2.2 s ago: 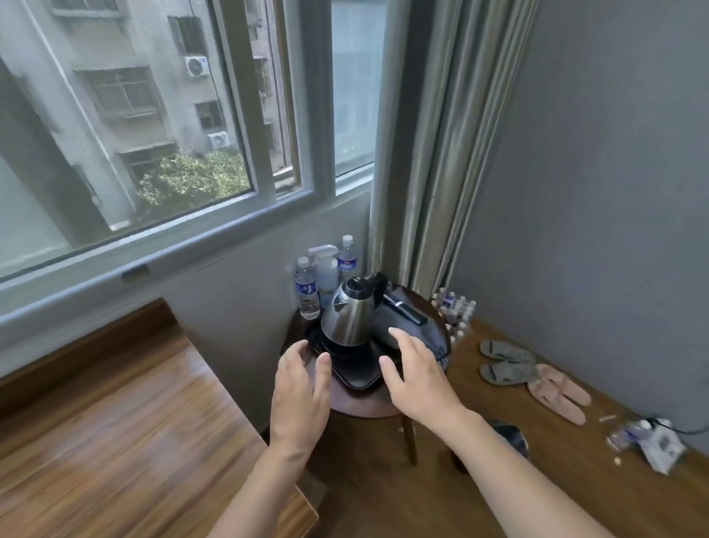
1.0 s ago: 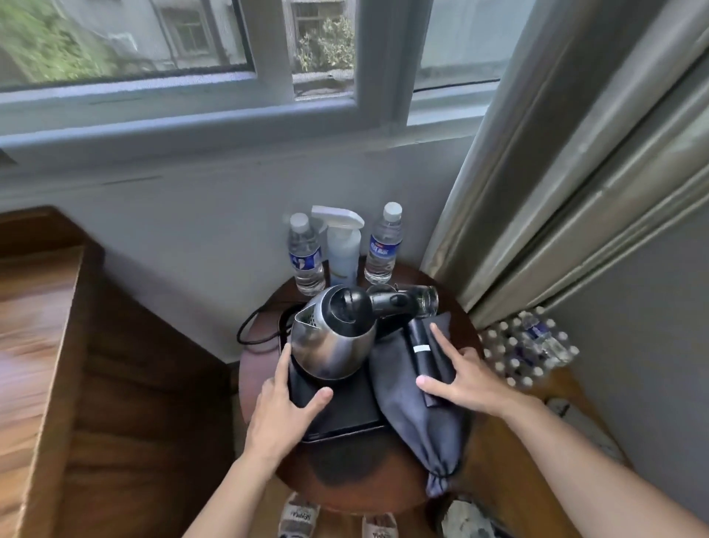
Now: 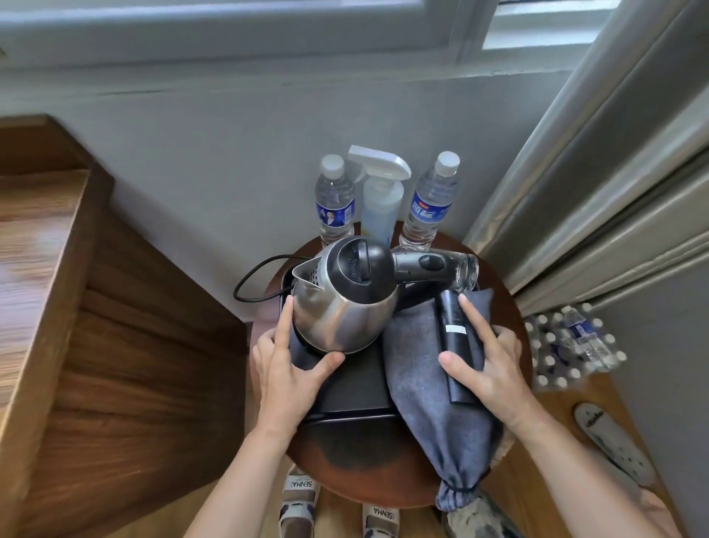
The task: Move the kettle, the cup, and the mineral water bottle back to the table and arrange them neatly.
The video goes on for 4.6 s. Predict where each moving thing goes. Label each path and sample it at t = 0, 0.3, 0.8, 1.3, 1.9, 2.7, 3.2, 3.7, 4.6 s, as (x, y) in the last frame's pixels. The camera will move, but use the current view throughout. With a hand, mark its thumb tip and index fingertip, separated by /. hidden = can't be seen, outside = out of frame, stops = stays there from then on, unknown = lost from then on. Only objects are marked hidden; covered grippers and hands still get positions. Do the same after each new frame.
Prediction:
black tray: (371, 377) (356, 369) (199, 355) outside hidden hidden hidden outside outside
steel electric kettle: (347, 296) (322, 269) outside hidden hidden hidden hidden hidden outside
black kettle base with cord: (346, 354) (320, 350) (24, 375) hidden hidden hidden hidden hidden outside
gray drawstring pouch: (441, 394) (439, 400) (311, 418) hidden hidden hidden hidden outside outside
black remote control: (456, 344) (461, 335) (299, 235) hidden hidden hidden hidden hidden outside
clear drinking glass: (459, 273) (465, 250) (314, 80) hidden hidden hidden hidden outside outside
left hand: (343, 352)/(286, 296) (314, 350)/(243, 274) (21, 348)/outside unknown
right hand: (447, 356)/(469, 295) (449, 350)/(470, 273) (271, 257)/(306, 87) unknown

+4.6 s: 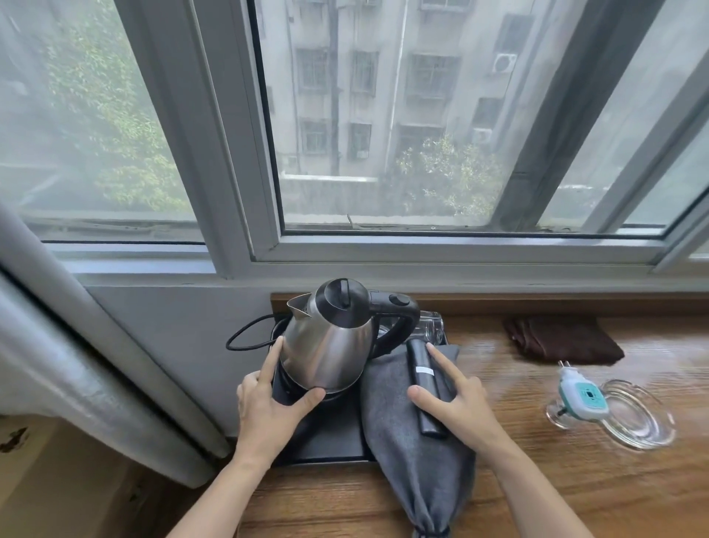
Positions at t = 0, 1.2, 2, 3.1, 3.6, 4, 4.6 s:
black tray: (346, 419) (316, 395) stops
black kettle base with cord: (330, 397) (314, 398) stops
gray drawstring pouch: (419, 438) (391, 416) stops
left hand: (320, 390)/(275, 336) (649, 425)/(605, 373) outside outside outside outside outside
right hand: (409, 388)/(428, 345) (654, 447)/(642, 415) outside outside outside outside outside

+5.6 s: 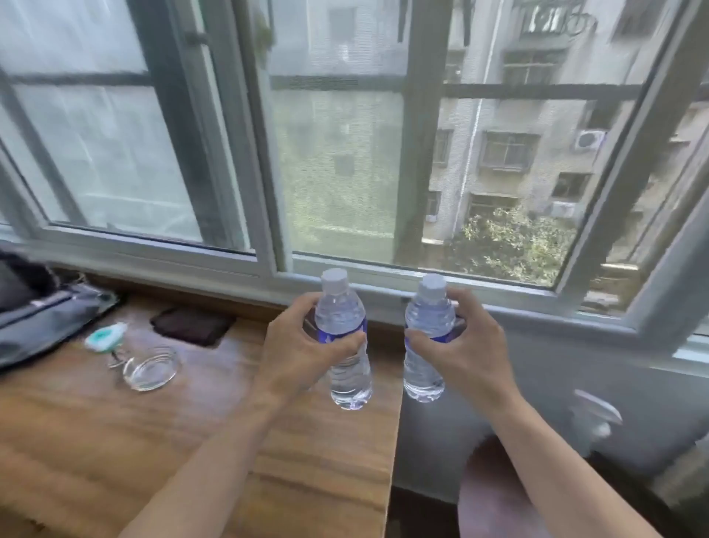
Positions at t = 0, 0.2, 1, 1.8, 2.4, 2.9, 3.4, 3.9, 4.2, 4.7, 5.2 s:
water bottle with blue label: (342, 339) (230, 359) outside (45, 268) (105, 276) (119, 274) stops
water bottle with blue label: (428, 338) (323, 349) (113, 357) (111, 259) (133, 274) (143, 279) stops
folded brown cloth: (193, 325) (193, 325) (193, 325) (193, 325) (193, 325) (193, 325) (193, 325) (187, 323) (190, 325) (213, 328) (207, 324)
left hand: (362, 342)/(342, 308) (240, 357)/(215, 328) outside (39, 261)/(27, 243) (93, 272)/(95, 257) (112, 268)/(114, 254) (110, 277)/(102, 265) (149, 309)/(166, 309) (166, 315)/(168, 318) (186, 316)/(196, 316) (119, 298)/(108, 289)
right hand: (411, 337)/(429, 301) (299, 355)/(314, 315) (67, 354)/(87, 317) (72, 248)/(96, 228) (103, 267)/(126, 255) (111, 268)/(137, 257) (123, 279)/(164, 262) (202, 325)/(221, 316) (206, 329)/(218, 321) (231, 333)/(246, 326) (123, 294)/(152, 276)

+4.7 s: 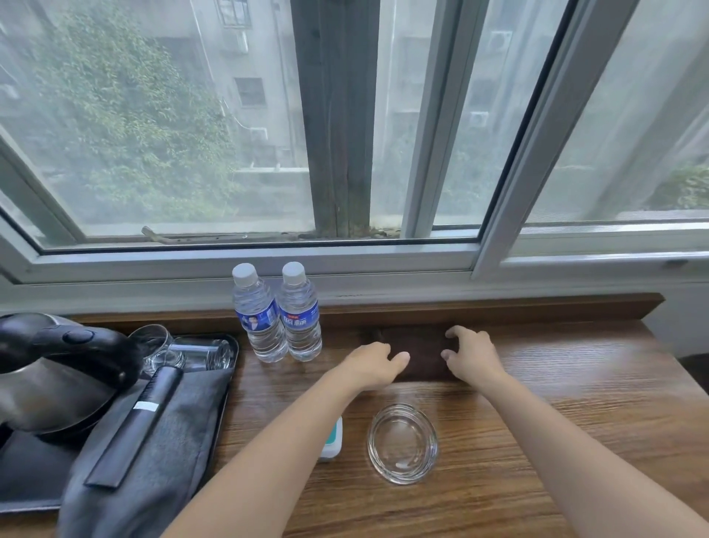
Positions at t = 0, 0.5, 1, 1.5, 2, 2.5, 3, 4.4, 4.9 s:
water bottle with blue label: (258, 314) (258, 312) (259, 313) (303, 311) (316, 311) stops
water bottle with blue label: (299, 313) (299, 312) (299, 311) (344, 310) (357, 310) stops
white and teal plug-in mosquito repeller: (331, 438) (331, 438) (331, 438) (331, 438) (331, 438) (331, 438) (331, 438) (321, 432) (275, 400)
glass ashtray: (402, 444) (402, 444) (402, 444) (402, 444) (402, 444) (402, 444) (402, 444) (396, 441) (369, 432)
left hand: (406, 352)/(385, 343) (275, 352)/(238, 340) (280, 339)/(251, 314) (321, 340)/(294, 312) (336, 339)/(310, 324) (335, 337)/(311, 315) (332, 337)/(309, 318) (349, 481)/(308, 407) (298, 422)/(270, 404)
right hand: (445, 352)/(449, 337) (297, 347)/(312, 304) (285, 338)/(302, 305) (331, 337)/(345, 305) (345, 337)/(358, 303) (343, 337)/(357, 302) (344, 338)/(358, 300) (378, 481)/(410, 393) (352, 473)/(381, 393)

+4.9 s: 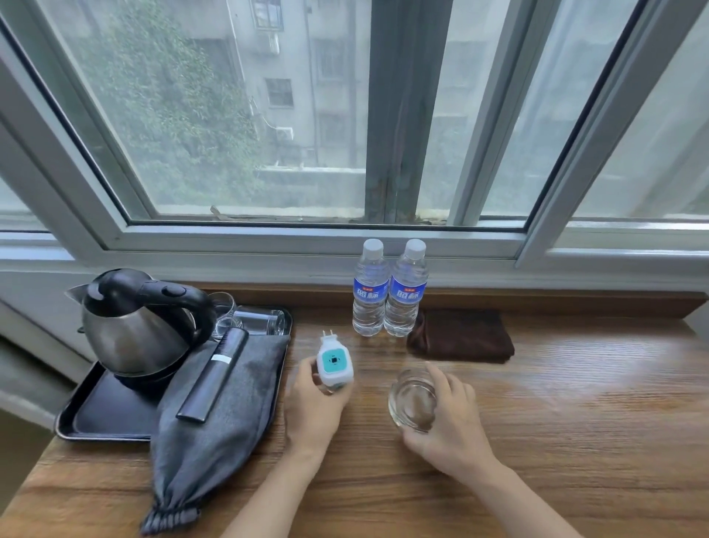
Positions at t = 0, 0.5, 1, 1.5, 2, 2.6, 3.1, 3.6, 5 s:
gray drawstring pouch: (214, 416) (214, 416) (214, 416) (214, 416) (214, 416) (214, 416) (214, 416) (214, 416) (197, 403)
black remote control: (214, 374) (214, 374) (214, 374) (214, 374) (214, 374) (214, 374) (214, 374) (212, 375) (79, 532)
white and teal plug-in mosquito repeller: (333, 363) (327, 316) (331, 309) (333, 305) stops
glass ashtray: (415, 400) (379, 361) (384, 357) stops
left hand: (353, 385)/(329, 367) (345, 331)/(319, 327) (354, 326)/(325, 323) (344, 323)/(325, 326) (340, 361)/(328, 359) (260, 399)/(247, 395) (146, 444)/(134, 434) (116, 437)/(111, 418) outside/(74, 509)
right hand: (404, 432)/(428, 365) (366, 383)/(397, 333) (372, 381)/(405, 332) (378, 383)/(405, 334) (379, 382)/(405, 341) (310, 399)/(309, 359) (198, 416)/(204, 389) (199, 402)/(220, 385) (175, 436)/(191, 381)

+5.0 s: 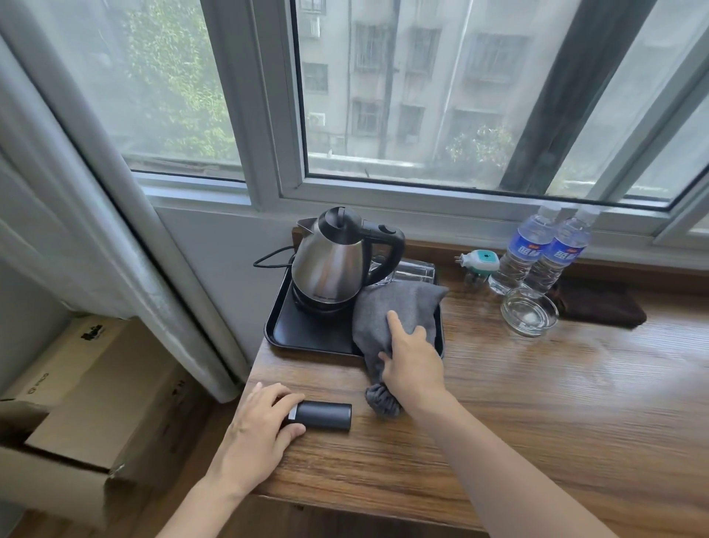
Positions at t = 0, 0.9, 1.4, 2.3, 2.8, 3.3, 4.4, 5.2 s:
steel electric kettle: (331, 258) (331, 258) (331, 258) (331, 258) (331, 258) (331, 258) (328, 245) (321, 241)
gray drawstring pouch: (393, 327) (415, 316) (501, 370) (525, 383) (509, 382) (512, 339) stops
left hand: (301, 432)/(302, 398) (417, 304)/(388, 295) (514, 361)/(461, 334) (510, 396)/(487, 370) (371, 342)/(367, 329) (317, 289)/(294, 258) (328, 282)/(304, 236) (316, 306)/(284, 261)
right hand: (383, 349)/(393, 307) (444, 325)/(425, 317) (546, 399)/(514, 374) (548, 458)/(541, 408) (496, 414)/(509, 392) (378, 223)/(390, 217) (355, 215)/(371, 238) (345, 210)/(363, 235)

